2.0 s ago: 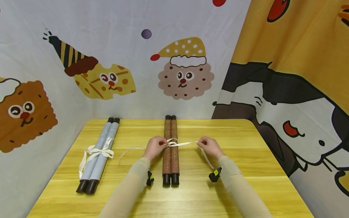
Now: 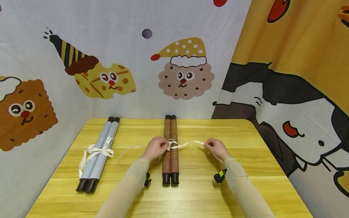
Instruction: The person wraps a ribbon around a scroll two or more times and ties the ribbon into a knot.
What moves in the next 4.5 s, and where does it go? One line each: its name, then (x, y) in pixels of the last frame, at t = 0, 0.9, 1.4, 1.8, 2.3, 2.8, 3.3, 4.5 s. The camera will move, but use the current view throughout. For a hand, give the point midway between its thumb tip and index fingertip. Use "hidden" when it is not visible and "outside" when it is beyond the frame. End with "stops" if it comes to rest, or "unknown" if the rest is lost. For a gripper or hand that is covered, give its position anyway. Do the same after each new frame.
right hand: (206, 146) (205, 147) (206, 147) (206, 148) (202, 146) (183, 145) (179, 144) (180, 148)

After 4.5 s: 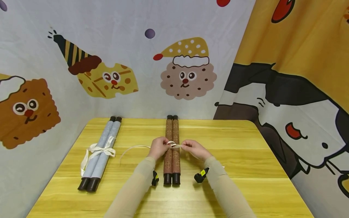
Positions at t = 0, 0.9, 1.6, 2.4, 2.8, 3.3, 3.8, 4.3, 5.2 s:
left hand: (171, 146) (171, 146) (171, 146) (171, 146) (169, 146) (165, 142) (167, 140) (169, 143) (169, 142)
right hand: (182, 148) (174, 146) (176, 146) (173, 144) (172, 143) (171, 144) (171, 144) (171, 144) (169, 150)

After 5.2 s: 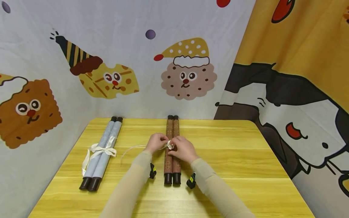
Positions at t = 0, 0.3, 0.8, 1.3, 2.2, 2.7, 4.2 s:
left hand: (170, 142) (168, 142) (163, 141) (157, 141) (151, 141) (150, 141) (156, 139)
right hand: (170, 150) (172, 147) (178, 149) (179, 149) (183, 151) (183, 151) (205, 140)

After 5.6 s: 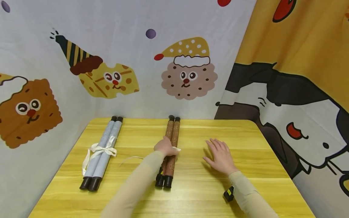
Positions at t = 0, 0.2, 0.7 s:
brown patterned scroll: (170, 151) (164, 153) (145, 152)
cream ribbon: (175, 149) (170, 149) (149, 147)
left hand: (173, 145) (168, 146) (147, 147)
right hand: (207, 150) (209, 148) (218, 147)

